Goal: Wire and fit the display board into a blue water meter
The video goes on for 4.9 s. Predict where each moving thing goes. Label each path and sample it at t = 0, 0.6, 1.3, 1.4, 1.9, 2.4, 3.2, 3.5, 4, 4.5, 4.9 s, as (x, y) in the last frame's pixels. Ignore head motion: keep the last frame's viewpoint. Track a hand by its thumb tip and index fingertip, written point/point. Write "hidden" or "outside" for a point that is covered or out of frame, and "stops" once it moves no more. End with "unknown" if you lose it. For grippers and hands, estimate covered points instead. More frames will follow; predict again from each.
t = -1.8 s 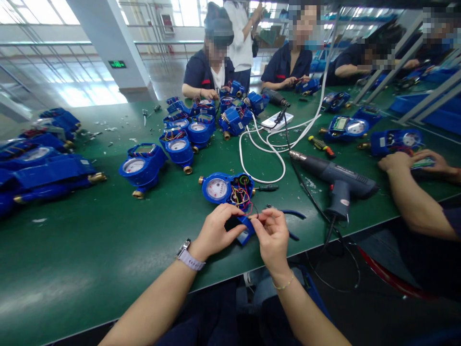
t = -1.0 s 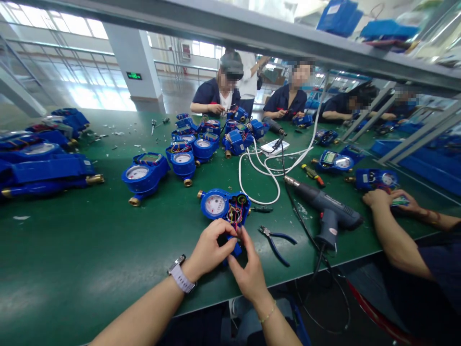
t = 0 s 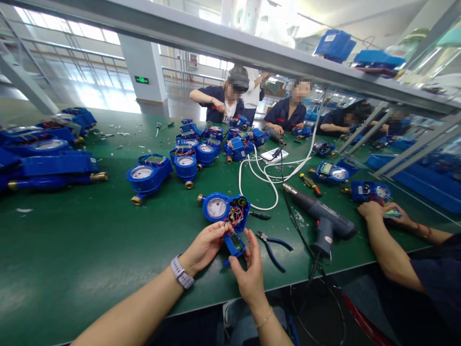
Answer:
left hand: (227, 227)/(230, 229) (227, 226)/(227, 229) (223, 226)/(223, 216) (223, 227)/(223, 216) (218, 226)/(222, 216) (220, 226)/(222, 218) (220, 242)/(223, 239) (221, 242)/(224, 237) (221, 243)/(223, 239) (222, 242)/(222, 239) (223, 235)/(221, 237)
right hand: (233, 254)/(247, 230) (234, 254)/(247, 235) (232, 253)/(243, 233) (232, 253)/(242, 234) (233, 252)/(239, 238) (234, 252)/(240, 237) (236, 250)/(237, 241) (237, 249)/(237, 241) (236, 248)/(239, 235) (236, 248)/(244, 230) (236, 248)/(244, 229)

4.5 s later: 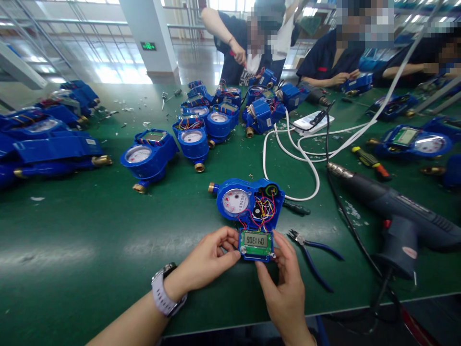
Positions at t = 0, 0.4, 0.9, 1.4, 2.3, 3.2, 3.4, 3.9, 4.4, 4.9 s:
left hand: (242, 253)/(242, 245) (244, 243)/(240, 243) (239, 230)/(235, 247) (241, 232)/(235, 235) (243, 233)/(237, 236) (215, 208)/(236, 237) (227, 217)/(238, 237) (249, 243)/(241, 237) (250, 244)/(240, 243) (248, 239)/(240, 244)
right hand: (262, 260)/(273, 236) (262, 260)/(273, 236) (259, 261)/(269, 237) (259, 261)/(268, 239) (254, 264)/(269, 238) (261, 260)/(277, 234) (262, 260)/(277, 234) (263, 262)/(277, 234) (264, 263)/(273, 238) (265, 263)/(267, 244)

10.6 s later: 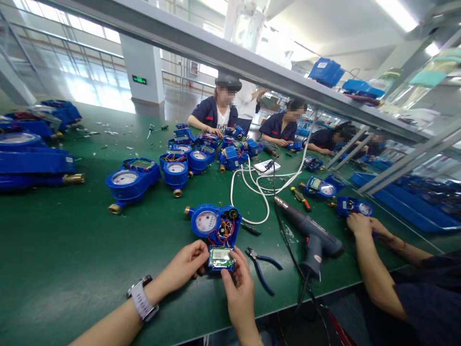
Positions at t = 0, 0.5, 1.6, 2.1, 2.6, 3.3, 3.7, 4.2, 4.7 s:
right hand: (227, 269)/(230, 254) (226, 272)/(229, 254) (225, 272)/(230, 253) (226, 269)/(231, 254) (275, 241)/(277, 230) (336, 209)/(336, 199) (347, 197)/(343, 191) (345, 200)/(332, 198) (342, 199)/(328, 200)

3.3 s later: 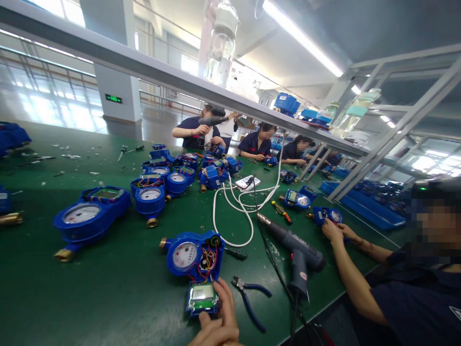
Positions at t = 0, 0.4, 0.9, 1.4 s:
left hand: (227, 316)/(245, 298) (226, 326)/(242, 313) (218, 314)/(238, 296) (219, 315)/(239, 297)
right hand: (310, 225)/(308, 215) (317, 210)/(314, 205) (316, 213)/(306, 212) (314, 213)/(303, 215)

